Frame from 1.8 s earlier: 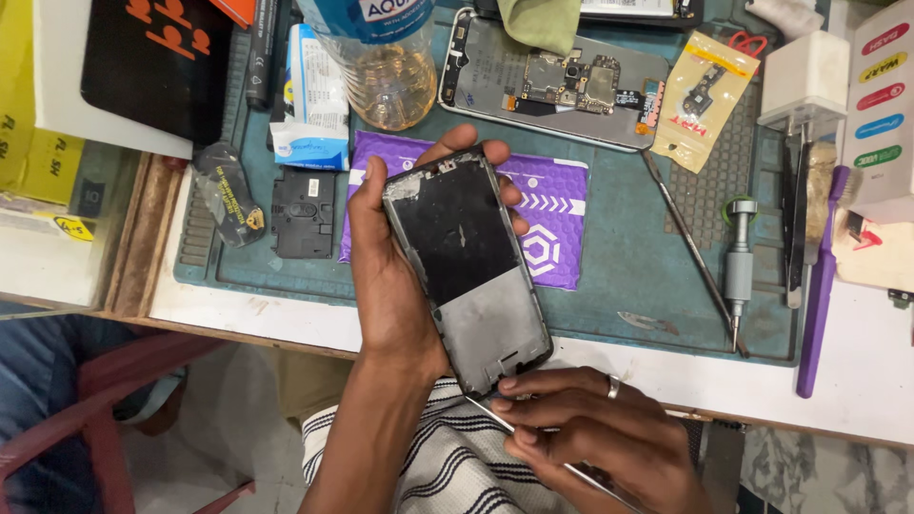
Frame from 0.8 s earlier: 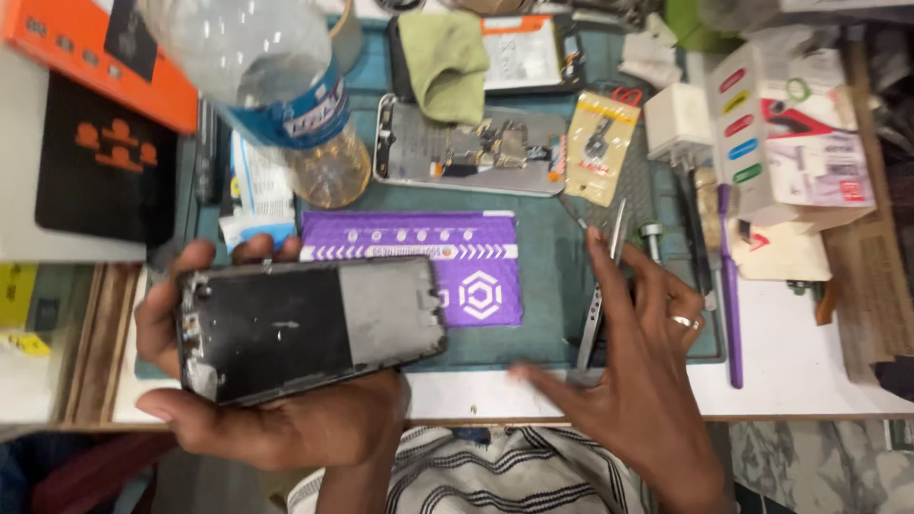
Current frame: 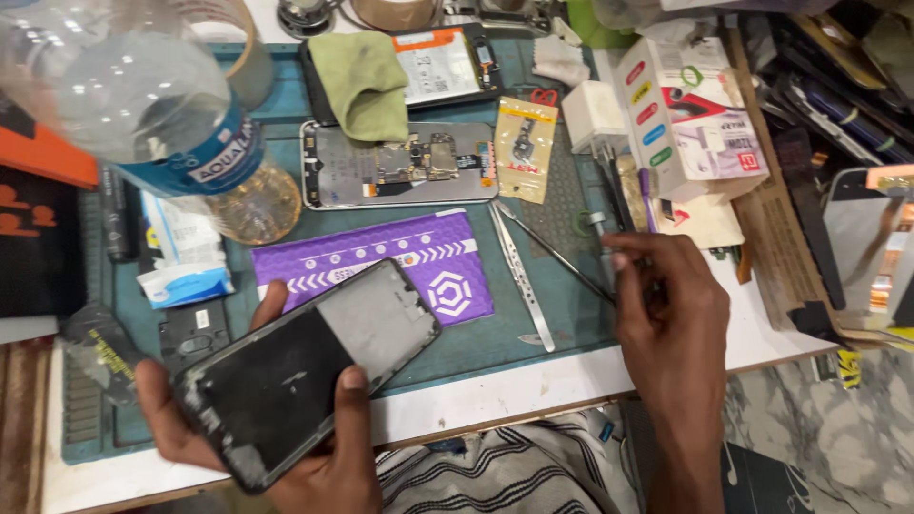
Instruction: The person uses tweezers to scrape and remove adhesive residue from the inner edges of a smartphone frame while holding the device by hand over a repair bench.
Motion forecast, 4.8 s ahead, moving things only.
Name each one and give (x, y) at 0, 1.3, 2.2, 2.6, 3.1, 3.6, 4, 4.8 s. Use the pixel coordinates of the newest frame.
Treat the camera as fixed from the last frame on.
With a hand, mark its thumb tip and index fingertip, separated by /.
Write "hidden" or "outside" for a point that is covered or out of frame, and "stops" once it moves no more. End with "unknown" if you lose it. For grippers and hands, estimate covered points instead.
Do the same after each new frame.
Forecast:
black and grey smartphone frame: (307, 371) (297, 441) (366, 462) (423, 483) (397, 457) (415, 469) (417, 460) (414, 455)
small scalpel blade: (534, 340) hidden (538, 373) (474, 389) (437, 364) (427, 354) (424, 339) (422, 339)
left hand: (354, 354)/(146, 358) (342, 420)/(145, 436) (465, 457)/(322, 411) (497, 491)/outside (461, 476)/(344, 421) (375, 464)/(359, 432) (372, 470)/(360, 437) (345, 495)/(371, 443)
right hand: (616, 265)/(615, 244) (573, 369)/(571, 351) (546, 390)/(544, 359) (493, 399)/(491, 378) (462, 384)/(460, 361) (453, 372)/(452, 348) (445, 354)/(446, 338) (438, 355)/(438, 342)

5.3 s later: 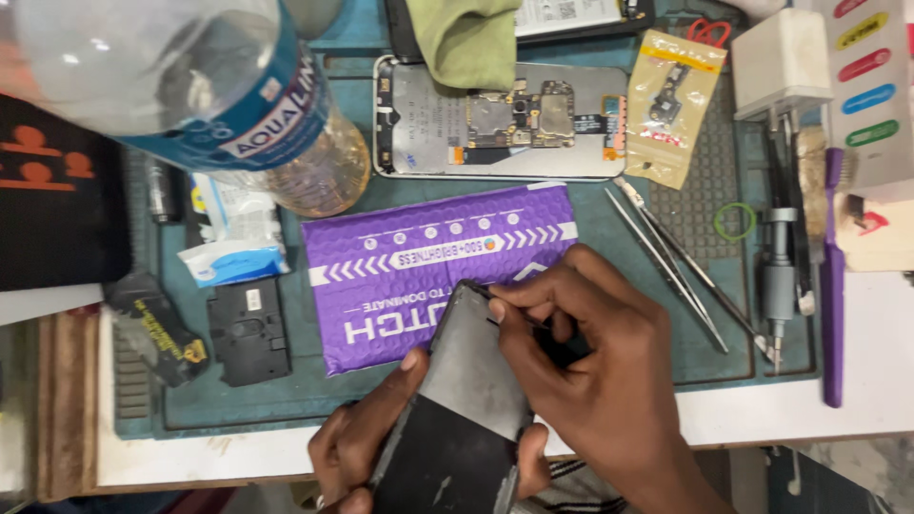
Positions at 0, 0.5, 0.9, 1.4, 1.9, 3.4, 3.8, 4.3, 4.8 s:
black and grey smartphone frame: (461, 408) (464, 411) (464, 412) (466, 408) (466, 398) (493, 428) (482, 430) stops
small scalpel blade: (484, 290) (482, 287) (473, 289) (475, 279) (475, 283) (475, 296) (467, 298) (464, 296) hidden
left hand: (375, 447)/(411, 377) (367, 464)/(409, 375) (365, 469)/(412, 386) (373, 467)/(417, 373) (376, 455)/(416, 353) (418, 506)/(445, 385) (392, 509)/(445, 383) (380, 509)/(439, 405) (401, 500)/(445, 372)
right hand: (503, 313)/(505, 298) (495, 307)/(516, 308) (491, 306)/(491, 290) (494, 286)/(496, 277) (491, 297)/(475, 262) (492, 309)/(488, 287) (485, 311)/(482, 295) (481, 310)/(480, 291) (479, 319)/(478, 302)

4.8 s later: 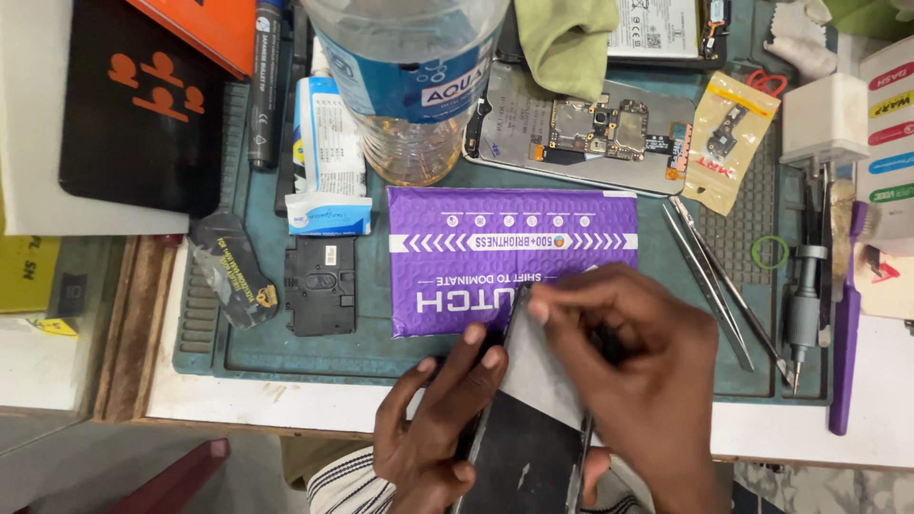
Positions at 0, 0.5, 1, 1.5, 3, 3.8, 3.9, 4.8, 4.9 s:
black and grey smartphone frame: (536, 408) (533, 406) (540, 408) (537, 407) (525, 407) (513, 427) stops
left hand: (471, 462)/(495, 358) (502, 373)/(476, 393) (526, 396)/(467, 447) (518, 425)/(469, 452) (512, 421)/(463, 446) (505, 428)/(457, 440) (503, 405)/(466, 391) (534, 435)/(422, 424) (538, 431)/(427, 411)
right hand: (541, 308)/(542, 293) (543, 326)/(545, 315) (547, 326)/(546, 316) (549, 327)/(549, 316) (535, 340)/(532, 328) (482, 448)/(493, 442) (489, 424)/(492, 410) (493, 431)/(497, 432) (513, 397)/(514, 396)

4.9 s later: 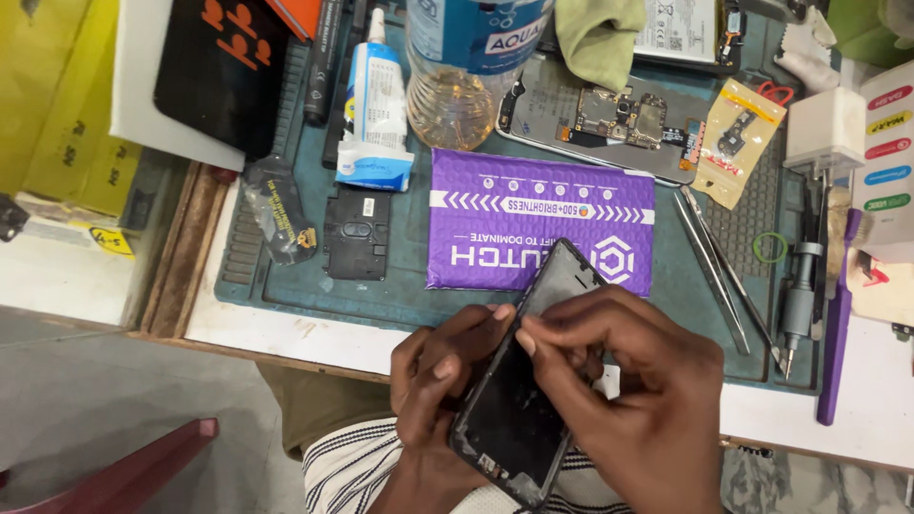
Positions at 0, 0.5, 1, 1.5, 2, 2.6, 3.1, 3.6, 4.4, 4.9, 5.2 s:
black and grey smartphone frame: (533, 373) (533, 371) (529, 364) (533, 357) (535, 359) (531, 359) (533, 359) (529, 353) (527, 358) stops
small scalpel blade: hidden hidden hidden hidden hidden hidden hidden hidden hidden (481, 357) (521, 316)
left hand: (548, 392)/(458, 349) (549, 400)/(462, 348) (547, 398)/(454, 351) (536, 393)/(478, 360) (546, 399)/(485, 365) (547, 396)/(482, 356) (528, 386)/(501, 349) (529, 393)/(486, 333) (535, 392)/(490, 330) (533, 374)/(474, 344) (568, 410)/(473, 339)
right hand: (530, 353)/(533, 349) (496, 405)/(502, 382) (495, 400)/(506, 392) (484, 425)/(492, 411) (493, 446)/(496, 434) (494, 471)/(490, 434) (490, 443)/(484, 417) (501, 451)/(503, 425) (479, 420)/(478, 396) (500, 369)/(502, 349) (518, 336)/(517, 319)

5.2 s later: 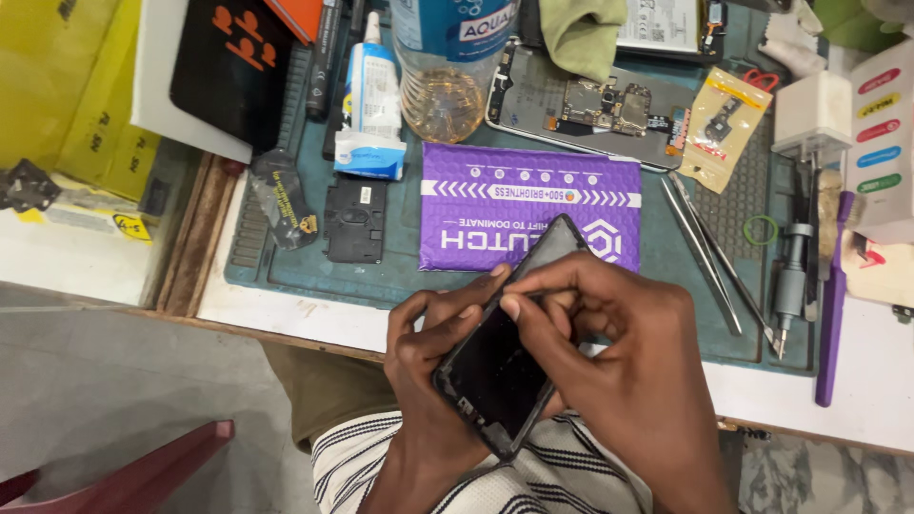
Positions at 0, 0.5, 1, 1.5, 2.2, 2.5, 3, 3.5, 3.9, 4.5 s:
black and grey smartphone frame: (520, 336) (524, 339) (524, 348) (523, 340) (597, 343) (663, 369) (573, 270) (556, 223) (552, 216) (549, 218)
small scalpel blade: (517, 294) (580, 251) (600, 224) (609, 248) hidden hidden hidden (516, 199) (504, 199) hidden
left hand: (567, 388)/(471, 315) (582, 375)/(476, 321) (577, 376)/(523, 346) (581, 374)/(515, 347) (682, 421)/(541, 329) (625, 464)/(559, 249) (596, 256)/(543, 205) (559, 229)/(527, 172) (543, 233)/(534, 183) (556, 242)/(534, 184)
right hand: (514, 313)/(513, 297) (549, 266)/(548, 255) (579, 227)/(583, 223) (601, 253)/(607, 254) (656, 223)/(656, 222) (668, 201)/(670, 194) (682, 209)/(686, 197) (541, 226)/(538, 195) (530, 218)/(530, 186) (545, 194)/(545, 166)

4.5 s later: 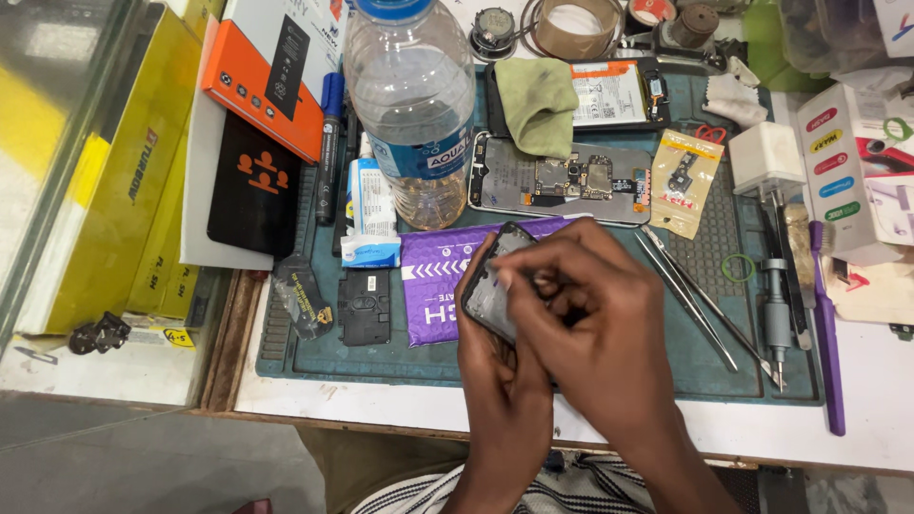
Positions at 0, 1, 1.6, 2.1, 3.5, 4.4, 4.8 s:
black and grey smartphone frame: (523, 297) (527, 312) (533, 316) (531, 320) (534, 313) stops
left hand: (531, 319)/(506, 269) (496, 332)/(535, 301) (530, 336)/(504, 271) (526, 346)/(499, 281) (538, 342)/(496, 270) (533, 336)/(492, 267) (546, 344)/(499, 273)
right hand: (508, 284)/(504, 263) (504, 343)/(498, 312) (519, 332)/(519, 298) (506, 338)/(506, 309) (533, 286)/(531, 263) (533, 268)/(539, 243) (520, 305)/(522, 284)

